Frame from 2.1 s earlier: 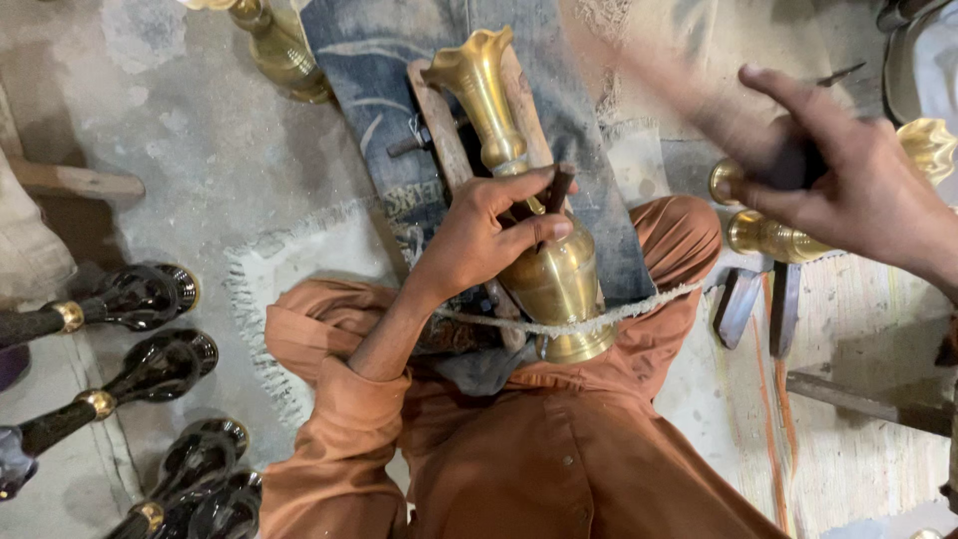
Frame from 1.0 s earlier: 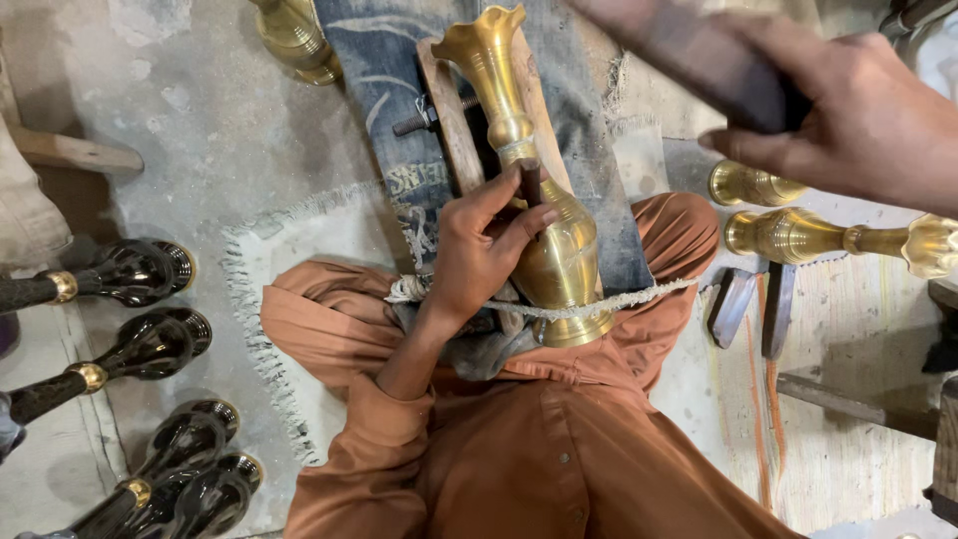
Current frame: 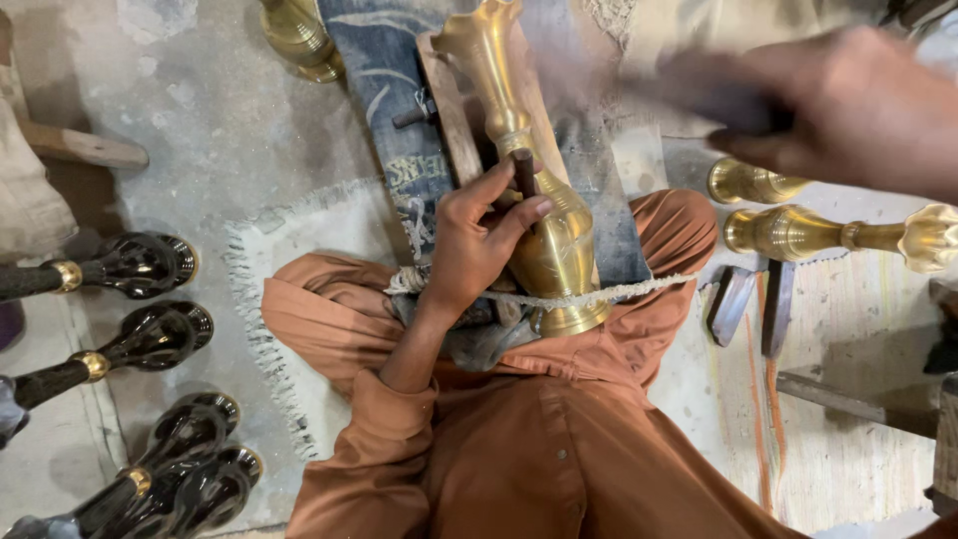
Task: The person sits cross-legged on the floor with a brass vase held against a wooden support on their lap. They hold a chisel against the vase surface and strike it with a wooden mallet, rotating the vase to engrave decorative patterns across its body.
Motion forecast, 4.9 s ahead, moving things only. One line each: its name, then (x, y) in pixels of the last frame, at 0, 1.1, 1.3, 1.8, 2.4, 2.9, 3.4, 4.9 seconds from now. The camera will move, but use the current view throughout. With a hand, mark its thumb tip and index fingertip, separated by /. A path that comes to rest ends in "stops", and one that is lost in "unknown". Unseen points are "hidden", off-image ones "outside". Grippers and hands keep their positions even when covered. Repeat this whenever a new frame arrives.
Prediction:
wooden mallet: (659, 87) (604, 110) (636, 67) (582, 162) (579, 91) (560, 187) (569, 160) (570, 218)
small metal chisel: (525, 177) (520, 186) (524, 200) (520, 209) (514, 219) (516, 220) (517, 221) hidden
left hand: (547, 202)/(540, 173) (542, 211)/(531, 183) (542, 218)/(528, 195) (538, 226)/(523, 201) (533, 228)/(519, 201) (538, 240)/(532, 228) (538, 239)/(527, 228) (528, 255)/(532, 229)
right hand: (719, 157)/(676, 71) (705, 162)/(680, 106) (697, 149)/(684, 73) (714, 173)/(645, 92) (740, 166)/(754, 22) (694, 177)/(648, 126) (700, 183)/(676, 88) (700, 186)/(643, 143)

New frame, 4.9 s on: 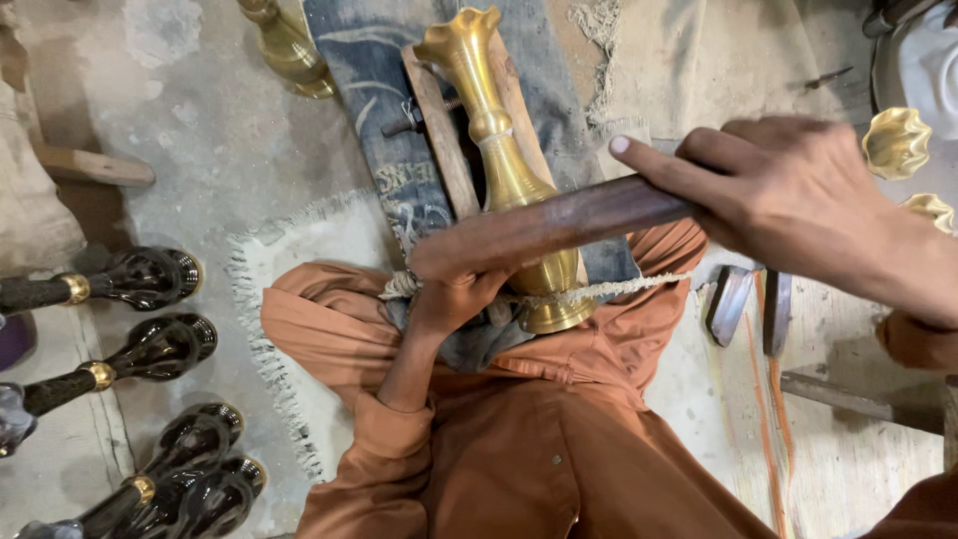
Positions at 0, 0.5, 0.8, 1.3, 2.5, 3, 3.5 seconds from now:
wooden mallet: (561, 222) (726, 205) (694, 246) (712, 236) (755, 214) (595, 143) (721, 135)
small metal chisel: hidden (432, 275) (487, 326) hidden hidden (503, 369) (460, 236)
brass vase with fluted rim: (515, 183) (515, 183) (515, 183) (491, 170) (507, 148) (513, 155) (513, 155)
left hand: (523, 260)/(525, 235) (448, 275)/(446, 262) (492, 330)/(470, 289) (447, 292)/(424, 252) (500, 305)/(516, 268) (504, 331)/(499, 291) (476, 235)/(467, 211)
right hand: (688, 186)/(628, 146) (692, 269)/(721, 262) (653, 295)/(669, 275) (678, 274)/(698, 259) (716, 273)/(735, 263) (601, 243)/(600, 202) (697, 237)/(697, 172)

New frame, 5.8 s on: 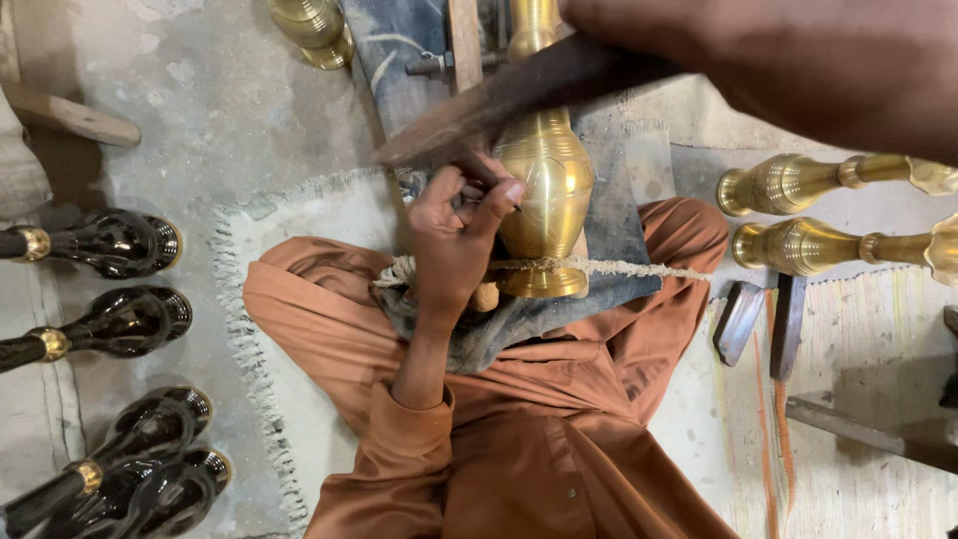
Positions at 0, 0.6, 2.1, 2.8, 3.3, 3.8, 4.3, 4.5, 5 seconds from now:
wooden mallet: (531, 93) (504, 20) (485, 147) (494, 175) (506, 195) (510, 185) (584, 83) (578, 146) (556, 122)
small metal chisel: (482, 174) (470, 179) (462, 212) (466, 224) (477, 220) (488, 216) (499, 212) stops
left hand: (513, 184)/(505, 180) (505, 190)/(494, 188) (499, 211)/(489, 221) (500, 219)/(487, 223) (500, 228)/(484, 225) (504, 227)/(490, 227) (530, 218)/(516, 215) (527, 220)/(511, 213) (521, 219)/(504, 205)
right hand: (626, 48)/(602, 24) (611, 46)/(571, 23) (621, 65)/(490, 32) (669, 94)/(499, 66) (682, 104)/(531, 94) (689, 121)/(568, 86) (741, 152)/(705, 61) (750, 170)/(705, 69) (718, 165)/(666, 81)

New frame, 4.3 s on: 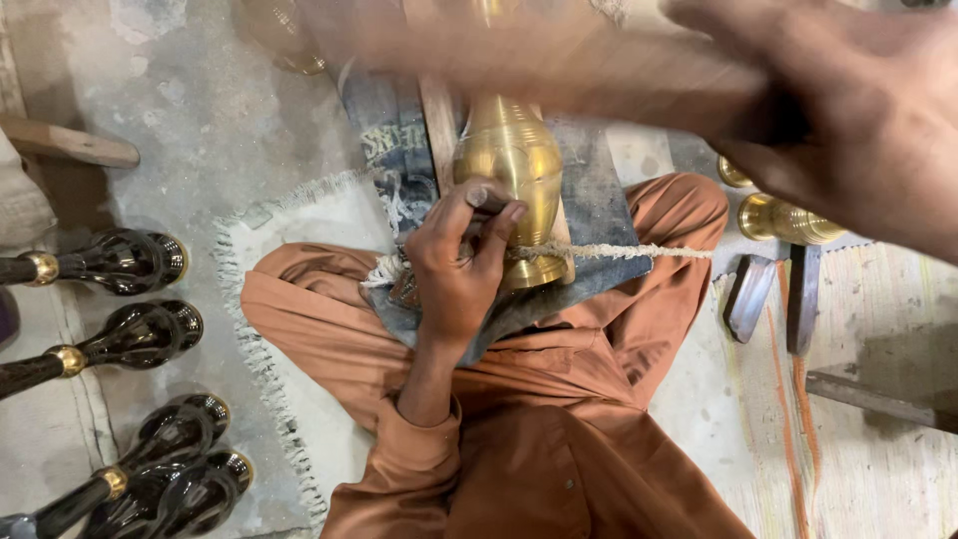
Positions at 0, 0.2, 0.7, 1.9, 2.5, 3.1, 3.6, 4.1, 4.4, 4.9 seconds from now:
wooden mallet: (554, 63) (556, 128) (529, 106) (511, 184) (537, 200) (553, 225) (726, 196) (707, 294) (691, 316) (662, 310)
small metal chisel: (485, 202) (486, 204) (482, 206) hidden hidden hidden (432, 204) (585, 158) (604, 225) (602, 235)
left hand: (516, 206)/(502, 204) (514, 209)/(498, 202) (508, 208)/(490, 195) (517, 223)/(499, 222) (518, 236)/(498, 223) (514, 242)/(505, 233) (478, 209)/(459, 188) (568, 204)/(592, 165) (558, 242)/(618, 236) (550, 255)/(617, 258)
right hand: (724, 119)/(672, 28) (737, 138)/(676, 36) (703, 136)/(634, 53) (715, 170)/(644, 84) (700, 165)/(647, 89) (719, 187)/(663, 116) (711, 272)/(748, 221) (630, 362)/(663, 320) (605, 366)/(638, 346) (598, 359)/(646, 330)

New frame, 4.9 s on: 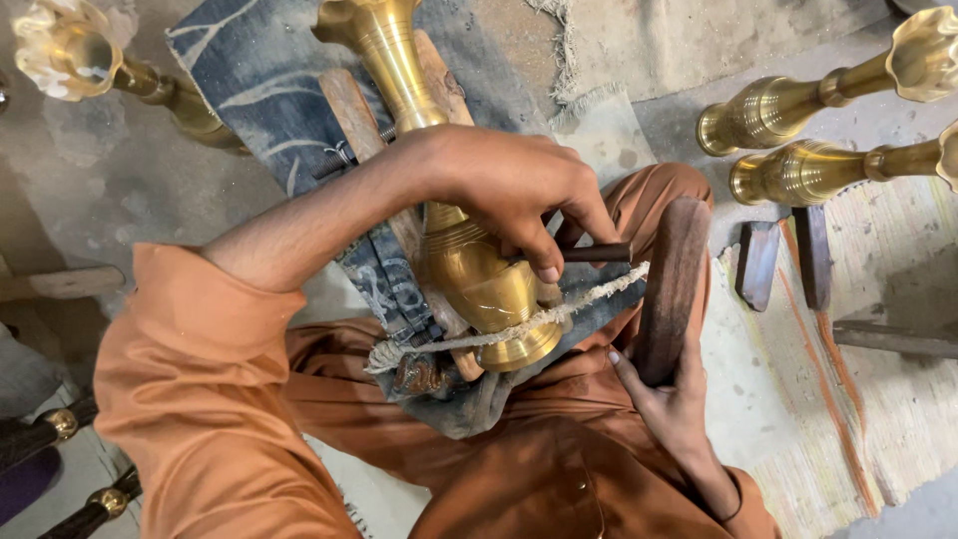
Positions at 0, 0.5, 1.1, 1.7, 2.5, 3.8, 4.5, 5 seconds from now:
wooden mallet: (672, 292) (682, 300) (726, 318) (758, 321) (633, 305) (675, 306) (656, 253) (710, 179)
small metal chisel: (593, 255) (593, 275) (585, 287) (574, 282) (571, 276) (558, 272) (546, 246) (532, 203)
left hand: (545, 286)/(614, 272) (541, 295)/(605, 286) (530, 303)/(585, 299) (532, 304)/(590, 296) (530, 298)/(588, 293) (515, 290)/(571, 281) (516, 272)/(571, 238) (523, 245)/(551, 190)
right hand: (619, 354)/(660, 315) (632, 345)/(695, 329) (618, 344)/(675, 321) (627, 340)/(680, 324) (629, 338)/(691, 316) (652, 311)/(702, 283) (666, 277)/(695, 252) (698, 231)/(749, 172)

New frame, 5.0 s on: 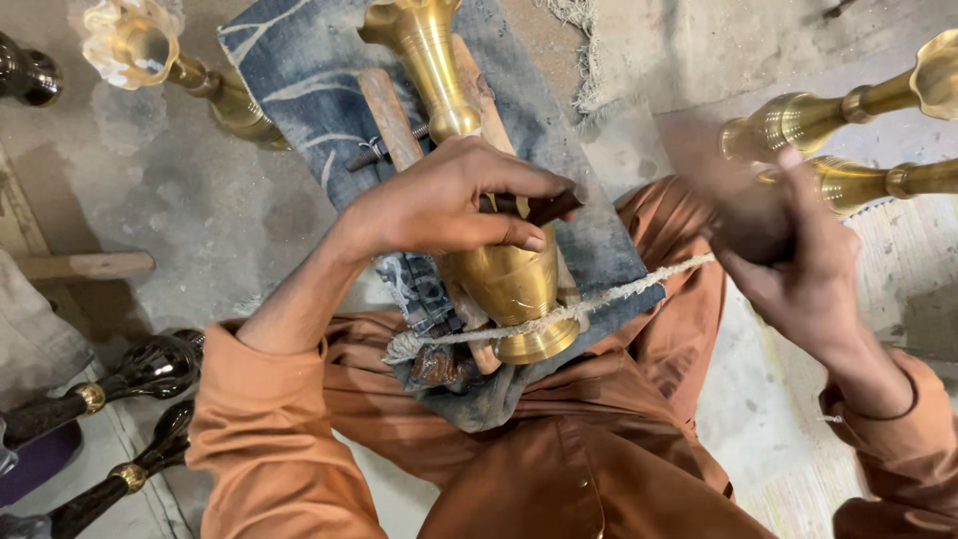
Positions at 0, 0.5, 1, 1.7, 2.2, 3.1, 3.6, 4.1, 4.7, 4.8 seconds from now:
wooden mallet: (729, 192) (704, 104) (648, 107) (644, 77) (733, 40) (436, 86) (365, 128) (444, 179) (396, 187) (403, 211)
small metal chisel: (552, 207) (528, 179) (513, 173) (501, 171) (405, 206) (456, 224) (452, 230) (449, 242) (450, 248) (455, 253)
left hand: (541, 247)/(572, 194) (530, 221)/(541, 169) (529, 210)/(524, 150) (522, 206)/(514, 152) (453, 215)/(431, 194) (493, 231)/(482, 221) (490, 234)/(475, 227) (490, 240)/(473, 238) (490, 242)/(478, 247) (491, 248)/(476, 247)
right hand: (714, 243)/(769, 186) (716, 195)/(712, 93) (729, 172)/(723, 58) (739, 150)/(704, 41) (770, 117)/(769, 15) (652, 87)/(571, 48) (581, 136)/(521, 61) (553, 113)/(487, 79) (523, 138)/(484, 120) (531, 139)/(484, 109)

